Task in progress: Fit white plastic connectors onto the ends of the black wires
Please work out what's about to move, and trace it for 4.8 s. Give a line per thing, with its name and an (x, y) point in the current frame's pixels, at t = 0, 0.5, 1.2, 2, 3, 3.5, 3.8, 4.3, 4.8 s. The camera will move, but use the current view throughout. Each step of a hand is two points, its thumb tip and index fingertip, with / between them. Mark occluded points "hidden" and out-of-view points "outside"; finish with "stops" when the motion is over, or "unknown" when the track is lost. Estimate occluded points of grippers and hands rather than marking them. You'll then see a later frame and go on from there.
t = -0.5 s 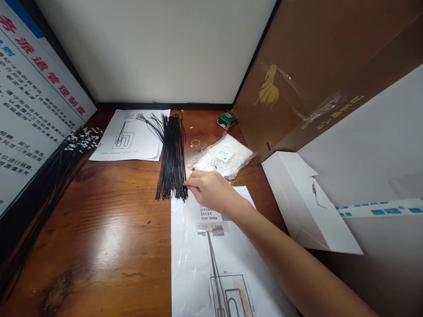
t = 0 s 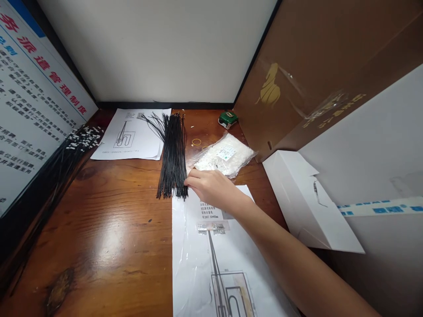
right hand: (196, 182)/(189, 188) (194, 179)/(192, 185) (190, 185)/(184, 192) (178, 194)/(172, 199) (181, 193)/(172, 198) (182, 194)/(173, 198) (182, 193)/(175, 199) (182, 194)/(172, 198) (172, 215)/(166, 222)

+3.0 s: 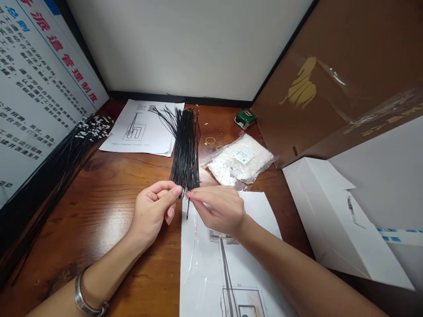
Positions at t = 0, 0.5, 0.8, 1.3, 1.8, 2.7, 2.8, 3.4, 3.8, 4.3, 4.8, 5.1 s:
thin black wire: hidden hidden hidden hidden (178, 225) (179, 236) (182, 243) (191, 236) (194, 232) (185, 238) (183, 242) (177, 246)
left hand: (179, 186)/(177, 191) (179, 192)/(179, 196) (182, 190)/(182, 197) (171, 175)/(165, 185) (189, 183)/(185, 189) (191, 218)/(174, 221) (195, 230)/(177, 230) (205, 234)/(190, 241) (195, 205)/(195, 222) (203, 228)/(190, 239) (200, 213)/(193, 225) (198, 216)/(186, 229)
right hand: (195, 195)/(186, 200) (196, 196)/(187, 199) (196, 194)/(189, 201) (196, 196)/(186, 199) (186, 219)/(178, 226) (195, 191)/(185, 178) (193, 192)/(183, 184) (197, 191)/(188, 187) (203, 187)/(192, 188) (203, 180)/(197, 177) (201, 185)/(192, 184) (207, 179)/(204, 173)

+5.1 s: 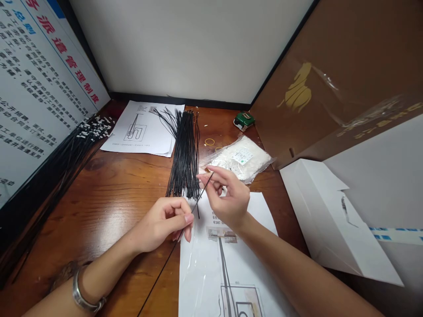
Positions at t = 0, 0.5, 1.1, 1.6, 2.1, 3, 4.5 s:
thin black wire: (176, 243) (169, 256) (180, 252) (169, 252) (161, 252) stops
small white plastic connector: hidden hidden (195, 183) (189, 185) stops
left hand: (197, 214)/(186, 227) (194, 207)/(185, 221) (194, 195)/(193, 194) (189, 190)/(189, 193) (190, 191)/(189, 193) (190, 191)/(188, 196) (188, 191)/(186, 198)
right hand: (206, 179)/(204, 172) (200, 187)/(194, 189) (198, 182)/(196, 183) (194, 187)/(190, 187) (194, 187)/(190, 187) (194, 189)/(192, 192) (196, 189)/(187, 194)

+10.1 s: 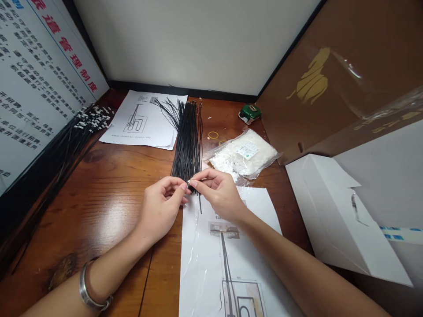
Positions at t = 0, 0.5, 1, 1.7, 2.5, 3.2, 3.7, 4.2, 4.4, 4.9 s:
thin black wire: (153, 250) (153, 250) (155, 249) (164, 249) (169, 249) (169, 250) (162, 246) (38, 173) hidden hidden
left hand: (189, 184)/(189, 189) (189, 185)/(188, 190) (189, 182)/(187, 187) (190, 185)/(190, 188) (189, 187)/(191, 191) (190, 185)/(190, 190) (187, 184)/(188, 179) (68, 147)/(76, 150) (92, 147)/(90, 143) (174, 177)/(167, 183)
right hand: (189, 182)/(192, 184) (188, 184)/(191, 186) (191, 183)/(188, 183) (194, 186)/(186, 187) (196, 183)/(188, 186) (195, 184)/(186, 188) (256, 130)/(244, 129) (247, 173)/(236, 166) (247, 172)/(237, 165) (243, 166)/(238, 165)

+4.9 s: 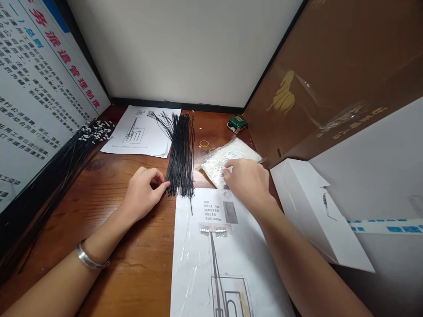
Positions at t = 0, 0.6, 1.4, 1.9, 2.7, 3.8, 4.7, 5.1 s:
thin black wire: hidden hidden hidden (174, 164) (180, 192) (193, 223) (156, 243) (166, 244)
small white plastic connector: hidden (229, 166) (187, 178) (175, 190) (169, 212) (184, 189) (178, 192) (182, 197)
left hand: (168, 182)/(162, 188) (160, 186)/(158, 186) (163, 191)/(164, 195) (171, 193)/(170, 201) (181, 191)/(177, 201) (177, 187)/(171, 204) (179, 198)/(171, 211) (176, 188)/(169, 207)
right hand: (230, 171)/(227, 171) (233, 167)/(228, 168) (187, 178)/(186, 183) (180, 192)/(176, 192) (175, 212)/(168, 214) (187, 195)/(181, 191) (185, 193)/(179, 192) (185, 200)/(179, 198)

